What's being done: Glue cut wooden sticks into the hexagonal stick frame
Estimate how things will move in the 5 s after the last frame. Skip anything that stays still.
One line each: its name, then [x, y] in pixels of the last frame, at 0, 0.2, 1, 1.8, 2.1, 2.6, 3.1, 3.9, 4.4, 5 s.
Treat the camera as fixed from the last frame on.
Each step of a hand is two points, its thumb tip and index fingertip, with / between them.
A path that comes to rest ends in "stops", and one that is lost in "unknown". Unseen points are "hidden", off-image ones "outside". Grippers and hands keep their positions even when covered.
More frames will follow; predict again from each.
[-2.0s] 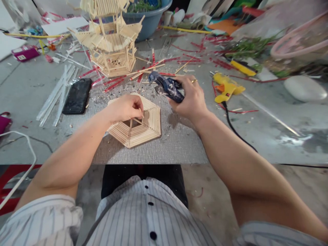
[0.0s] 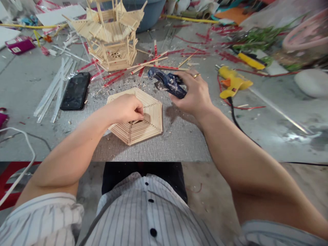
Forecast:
dark blue cutting pliers: [168, 82] [168, 82] [167, 82] [167, 83] [166, 83] [166, 84] [166, 84] [166, 85] [171, 81] [161, 91]
short wooden stick piece: [143, 118] [143, 118] [142, 119] [142, 119] [142, 119] [142, 118] [142, 119] [142, 118] [145, 97] hidden
left hand: [142, 118]/[139, 120] [141, 119]/[139, 120] [140, 121]/[138, 122] [140, 121]/[138, 123] [139, 122]/[138, 123] [139, 122]/[138, 124] [139, 121]/[138, 123] [141, 122]/[138, 124] [146, 100]/[144, 104] [150, 92]/[145, 99]
right hand: [168, 96]/[169, 77] [169, 97]/[169, 77] [167, 96]/[168, 78] [169, 97]/[169, 78] [168, 97]/[168, 78] [169, 97]/[167, 78] [170, 97]/[168, 78] [169, 97]/[166, 79] [171, 96]/[170, 76] [167, 101]/[162, 84]

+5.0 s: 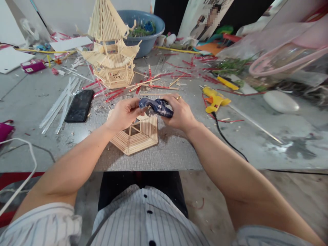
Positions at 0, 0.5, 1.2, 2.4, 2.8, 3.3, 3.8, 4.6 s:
right hand: [162, 115]/[157, 101] [161, 116]/[157, 103] [160, 118]/[157, 107] [160, 116]/[161, 112] [160, 116]/[161, 113] [163, 113]/[161, 100] [160, 115]/[158, 102] [160, 116]/[158, 105]

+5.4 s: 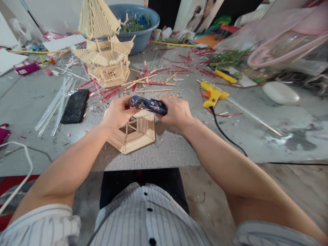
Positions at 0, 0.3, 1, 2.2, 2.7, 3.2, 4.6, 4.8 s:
dark blue cutting pliers: [149, 105] [149, 105] [150, 103] [155, 99] [155, 100] [155, 102] [152, 105] [152, 105]
short wooden stick piece: hidden hidden hidden [136, 128] [136, 128] [140, 113] hidden hidden
left hand: [140, 109]/[137, 108] [140, 108]/[137, 109] [141, 110]/[137, 114] [136, 132]/[133, 133] [135, 133]/[133, 134] [140, 116]/[138, 119] [141, 109]/[137, 112] [142, 109]/[138, 112]

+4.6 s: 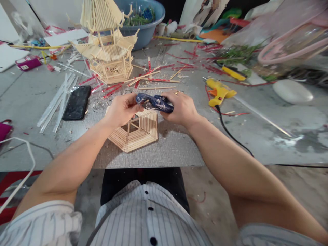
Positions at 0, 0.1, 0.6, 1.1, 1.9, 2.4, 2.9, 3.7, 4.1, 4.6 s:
right hand: [160, 111]/[157, 98] [160, 111]/[157, 98] [160, 112]/[158, 102] [159, 112]/[159, 104] [159, 111]/[162, 107] [160, 110]/[158, 96] [159, 111]/[157, 98] [160, 111]/[158, 100] [159, 111]/[159, 100] [159, 111]/[160, 103]

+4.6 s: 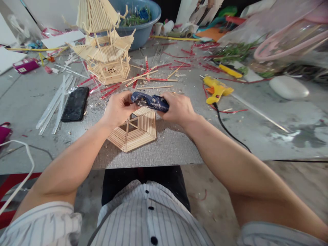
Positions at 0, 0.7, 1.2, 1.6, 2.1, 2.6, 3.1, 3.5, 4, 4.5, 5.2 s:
dark blue cutting pliers: [150, 101] [158, 94] [151, 100] [151, 100] [151, 100] [150, 101] [150, 101] [150, 100] [174, 79] [176, 74] [166, 84]
left hand: [140, 106]/[134, 107] [140, 103]/[139, 106] [142, 104]/[134, 109] [140, 105]/[135, 108] [138, 105]/[135, 109] [139, 103]/[135, 110] [137, 104]/[135, 110] [138, 104]/[135, 109] [138, 100]/[137, 106] [136, 99]/[136, 103] [136, 99]/[136, 104]
right hand: [157, 110]/[158, 102] [163, 106]/[160, 91] [158, 109]/[156, 95] [158, 109]/[157, 96] [158, 109]/[159, 98] [157, 109]/[157, 96] [159, 109]/[159, 99] [158, 110]/[160, 100] [170, 95]/[170, 77] [183, 87]/[182, 69] unknown

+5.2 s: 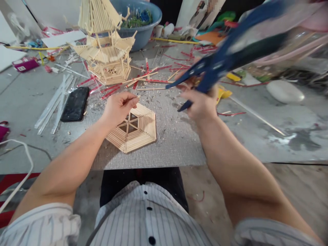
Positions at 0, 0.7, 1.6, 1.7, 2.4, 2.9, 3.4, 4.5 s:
dark blue cutting pliers: [167, 86] [158, 95] [162, 91] [163, 90] [161, 91] [161, 92] [161, 92] [159, 96]
short wooden stick piece: [138, 98] [139, 97] [136, 124] [136, 125] [136, 125] stops
left hand: [137, 100]/[137, 105] [140, 100]/[139, 102] [135, 129]/[134, 130] [135, 130]/[133, 130] [135, 130]/[132, 132] [135, 132]/[132, 133] stops

